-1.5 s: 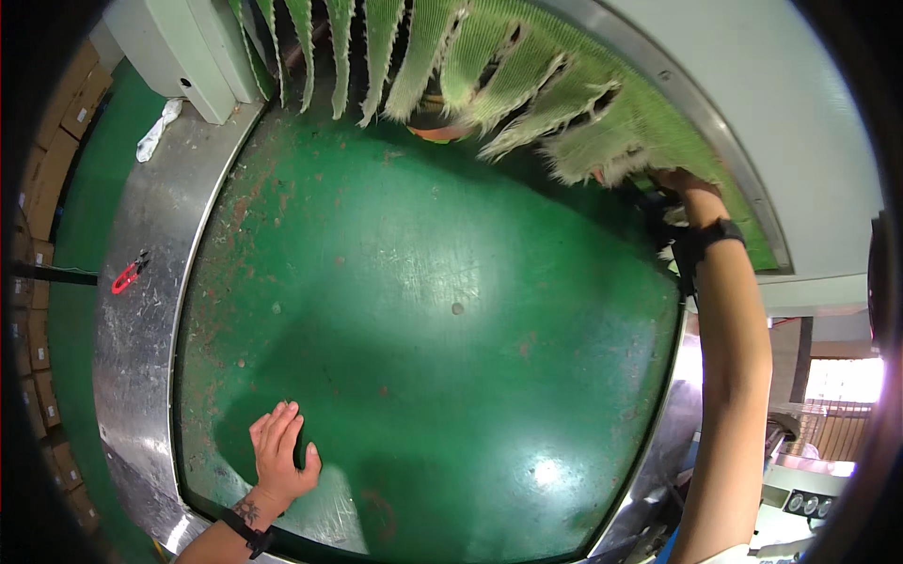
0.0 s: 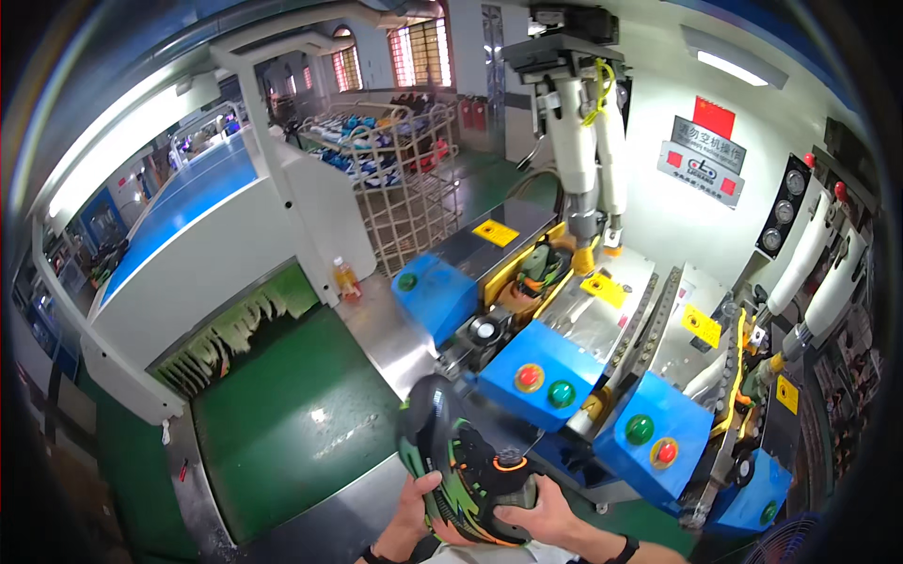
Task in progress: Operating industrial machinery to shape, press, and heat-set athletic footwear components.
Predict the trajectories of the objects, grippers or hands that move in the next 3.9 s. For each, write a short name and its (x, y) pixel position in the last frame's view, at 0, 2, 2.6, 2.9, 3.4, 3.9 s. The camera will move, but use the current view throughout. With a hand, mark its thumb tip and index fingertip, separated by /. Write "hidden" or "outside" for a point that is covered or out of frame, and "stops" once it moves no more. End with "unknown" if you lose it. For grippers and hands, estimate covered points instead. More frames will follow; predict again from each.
black and green sneaker: (463, 472) (533, 267) stops
black and green sneaker: (538, 271) (368, 382) (392, 445) (317, 526) stops
black and green sneaker: (223, 365) (223, 365) (223, 365) (223, 365) (223, 365) (238, 340)
left hand: (435, 476)/(445, 454) (336, 438)/(339, 428) (361, 483)/(369, 464) (326, 549)/(307, 537) (266, 489)/(245, 478) (267, 456)/(257, 446)
right hand: (492, 517)/(496, 480) (507, 343)/(523, 302) (508, 494)/(515, 465) (498, 508)/(494, 490) (324, 450)/(322, 440) (231, 327)/(226, 335)

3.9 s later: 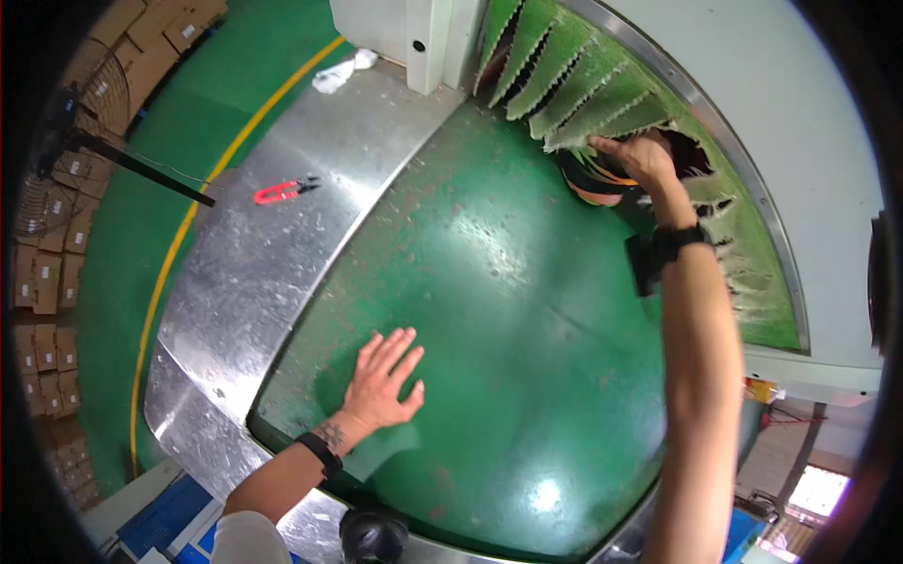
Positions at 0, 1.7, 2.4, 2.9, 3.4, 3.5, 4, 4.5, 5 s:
black and green sneaker: (600, 169) outside outside outside outside outside outside hidden hidden
left hand: (414, 381)/(416, 345) outside outside outside outside outside outside outside outside/(360, 549)
right hand: (615, 142)/(589, 128) outside outside outside outside outside outside outside outside

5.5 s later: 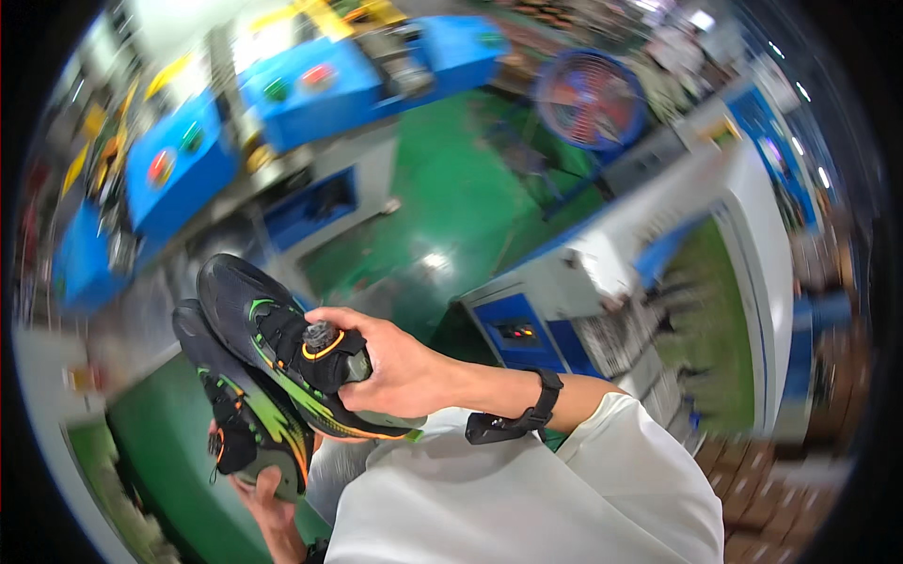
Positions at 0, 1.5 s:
black and green sneaker: (243, 409) (711, 336)
black and green sneaker: (299, 348) (746, 452)
left hand: (273, 474)/(241, 436) (339, 436)/(327, 402)
right hand: (345, 391)/(313, 321) (332, 425)/(307, 414)

